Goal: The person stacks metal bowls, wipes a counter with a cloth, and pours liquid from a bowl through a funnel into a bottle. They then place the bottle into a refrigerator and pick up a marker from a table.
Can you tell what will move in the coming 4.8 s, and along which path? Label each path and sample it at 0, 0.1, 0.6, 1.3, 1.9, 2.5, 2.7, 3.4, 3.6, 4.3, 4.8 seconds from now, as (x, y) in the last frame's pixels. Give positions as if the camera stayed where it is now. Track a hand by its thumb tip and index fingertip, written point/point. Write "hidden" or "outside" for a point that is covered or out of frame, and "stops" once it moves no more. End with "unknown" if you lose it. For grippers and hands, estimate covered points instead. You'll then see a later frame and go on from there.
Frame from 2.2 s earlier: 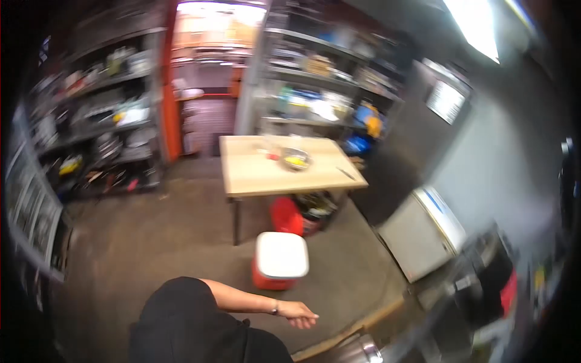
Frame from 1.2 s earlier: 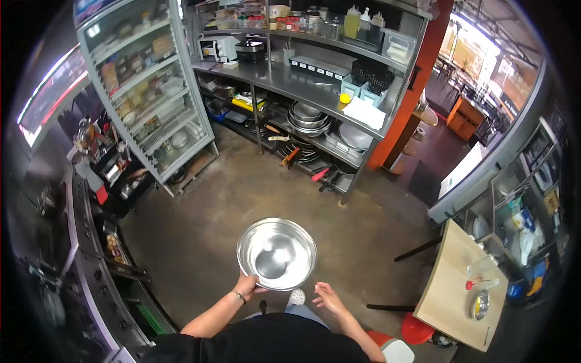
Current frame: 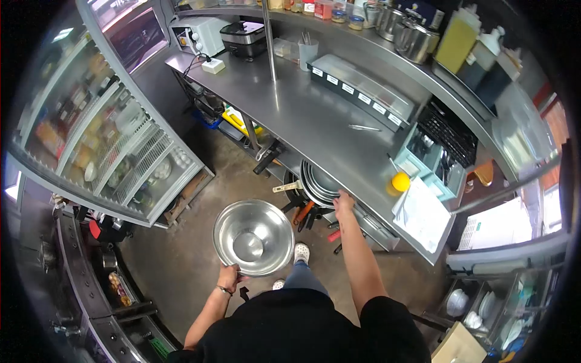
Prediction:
large steel mixing bowl: (253, 238) (253, 228) (264, 200) (260, 213) (265, 212) (287, 204) (295, 205) (288, 210) (277, 214) (263, 223) (271, 226)
nested smaller steel bowls: (325, 181) (325, 181) (323, 183) (292, 207) (267, 210) (289, 205) (299, 206) (293, 205) (281, 209) (268, 216) hidden
wide steel mixing bowl: (318, 188) (318, 188) (318, 188) (318, 188) (318, 188) (321, 190) (323, 191) (327, 194) (319, 185) (306, 193) (271, 213)
left hand: (238, 264)/(234, 253) (239, 256)/(232, 245) (250, 225)/(245, 216) (255, 229)/(247, 216) (237, 231)/(241, 220) (254, 225)/(258, 218) (263, 223)/(267, 215) (251, 223)/(253, 220) (248, 230)/(249, 227) (255, 237)/(255, 228) (250, 236)/(252, 227)
right hand: (340, 187)/(341, 188) (338, 183)/(339, 185) (340, 193)/(337, 193) (308, 228)/(306, 231) (336, 195)/(337, 200) (330, 204)/(342, 199) (328, 206)/(337, 202) (336, 197)/(336, 196) (337, 195)/(335, 192) (316, 225)/(314, 224) (293, 244)/(294, 238)

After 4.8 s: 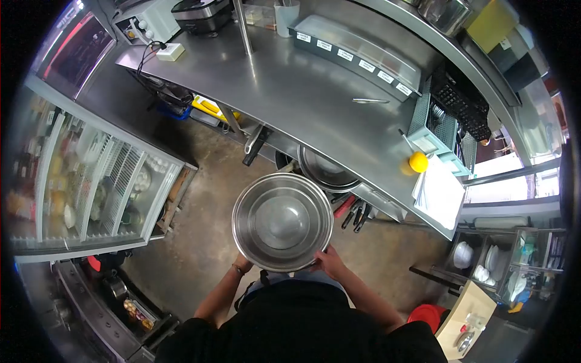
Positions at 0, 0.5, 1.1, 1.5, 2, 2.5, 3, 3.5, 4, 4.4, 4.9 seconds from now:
large steel mixing bowl: (281, 229) (268, 228) (260, 212) (259, 206) (265, 208) (261, 209) (253, 211) (255, 201) (257, 192) (260, 187) (266, 199)
nested smaller steel bowls: hidden hidden (264, 214) (263, 209) (267, 211) (261, 214) (257, 220) (271, 100) (307, 83) (300, 87) (268, 203)
wide steel mixing bowl: (282, 221) (268, 225) (277, 117) (306, 91) (304, 89) (304, 89) (304, 89) (304, 89) (304, 89) (303, 94) (265, 196)
left hand: (261, 246)/(260, 234) (246, 250)/(245, 239) (245, 246)/(244, 236) (245, 246)/(245, 235) (245, 249)/(243, 237) (242, 250)/(240, 240) (239, 256)/(238, 242) (241, 245)/(240, 232) (250, 235)/(249, 223) (252, 228)/(249, 215) (242, 238)/(241, 227)
right hand: (314, 250)/(313, 241) (303, 237)/(308, 222) (330, 152)/(329, 145) (342, 124)/(341, 117) (271, 200)/(265, 173) (245, 206)/(227, 196) (262, 179)/(266, 173) (335, 66)/(341, 71) (357, 78)/(368, 82) (343, 122)/(338, 127) (309, 216)/(309, 204)

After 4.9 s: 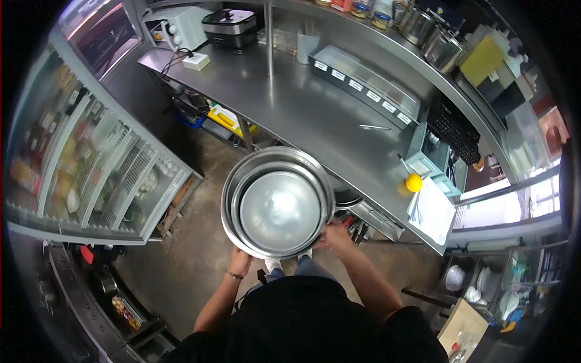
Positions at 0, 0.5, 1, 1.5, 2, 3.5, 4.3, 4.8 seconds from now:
large steel mixing bowl: (277, 207) (303, 231) (326, 216) (320, 220) (326, 230) hidden hidden (484, 325)
nested smaller steel bowls: (280, 210) (309, 216) (338, 201) (329, 206) (337, 231) hidden hidden hidden
wide steel mixing bowl: (279, 202) (304, 229) (328, 213) (320, 218) (328, 227) hidden hidden hidden
left hand: (252, 241)/(251, 231) (271, 246)/(275, 239) (292, 211)/(295, 203) (289, 213)/(292, 204) (294, 215)/(303, 204) (299, 175)/(295, 171) (420, 168)/(421, 164) unknown
right hand: (317, 222)/(317, 213) (333, 253)/(328, 246) (348, 241)/(343, 237) (360, 239)/(355, 237) (371, 234)/(354, 226) (363, 197)/(360, 196) (382, 238)/(381, 233) unknown

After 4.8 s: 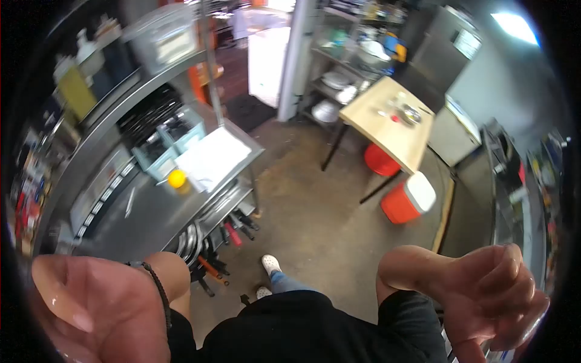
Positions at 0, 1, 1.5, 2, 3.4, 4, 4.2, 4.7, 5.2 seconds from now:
blue cleaning cloth: hidden (500, 275) (500, 275) (500, 275) (499, 281) (500, 306) (504, 269) (501, 304) (504, 286)

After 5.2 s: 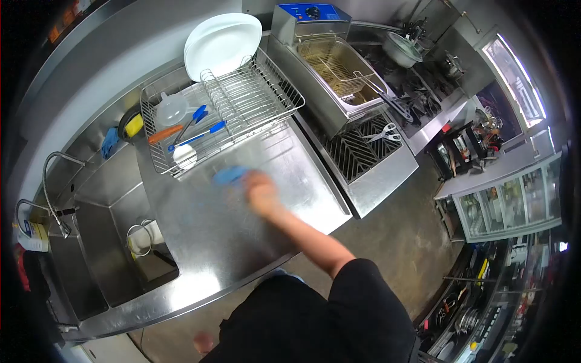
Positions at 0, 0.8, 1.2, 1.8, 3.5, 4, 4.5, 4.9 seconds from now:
blue cleaning cloth: (232, 176) (269, 178) (269, 178) (269, 178) hidden hidden hidden hidden
metal scissor tongs: (383, 135) (380, 141) (370, 152) hidden hidden hidden hidden hidden
translucent plastic funnel: (171, 109) (171, 109) (171, 109) (171, 109) hidden hidden hidden outside
left hand: (200, 330)/(203, 328) (194, 334)/(198, 333) (206, 341)/(209, 340) (209, 343)/(211, 342) (225, 345)/(226, 345) unknown
right hand: (249, 192)/(244, 182) (381, 139)/(379, 134) (367, 153)/(365, 149) (179, 172)/(181, 168) (175, 88)/(173, 75) unknown

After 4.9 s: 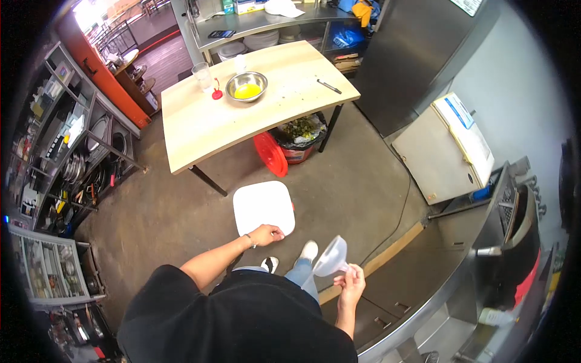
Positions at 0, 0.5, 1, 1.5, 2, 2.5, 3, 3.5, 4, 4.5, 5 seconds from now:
translucent plastic funnel: (330, 257) (329, 182) (274, 173) (249, 95) (227, 37) (237, 44) (237, 59) (232, 68) (203, 67) (223, 107) (227, 89)
small plastic squeeze bottle: (240, 64) (240, 64) (240, 64) (240, 64) (240, 64) (245, 61) (243, 64) (239, 72) (208, 72) (226, 110) (229, 90)
small steel bowl of yellow liquid: (246, 86) (246, 86) (246, 86) (246, 86) (246, 86) (246, 86) (246, 86) (246, 86) (245, 87) (243, 68) (230, 41)
left hand: (281, 234)/(281, 233) (325, 190)/(319, 184) (272, 174)/(277, 178) (245, 96)/(245, 95) (228, 40)/(229, 42) (235, 45)/(236, 49) (236, 61)/(226, 58) (242, 64)/(235, 61) (212, 60)/(205, 58) (228, 99)/(222, 99) (231, 81)/(225, 80)
right hand: (350, 266)/(349, 263) (351, 178)/(347, 175) (289, 162)/(284, 162) (270, 90)/(265, 91) (277, 73)/(276, 70) (241, 59)/(241, 49) (241, 57)/(239, 55) (247, 61)/(243, 56) (258, 83)/(256, 85) (260, 66)/(256, 65) (250, 39)/(246, 35)

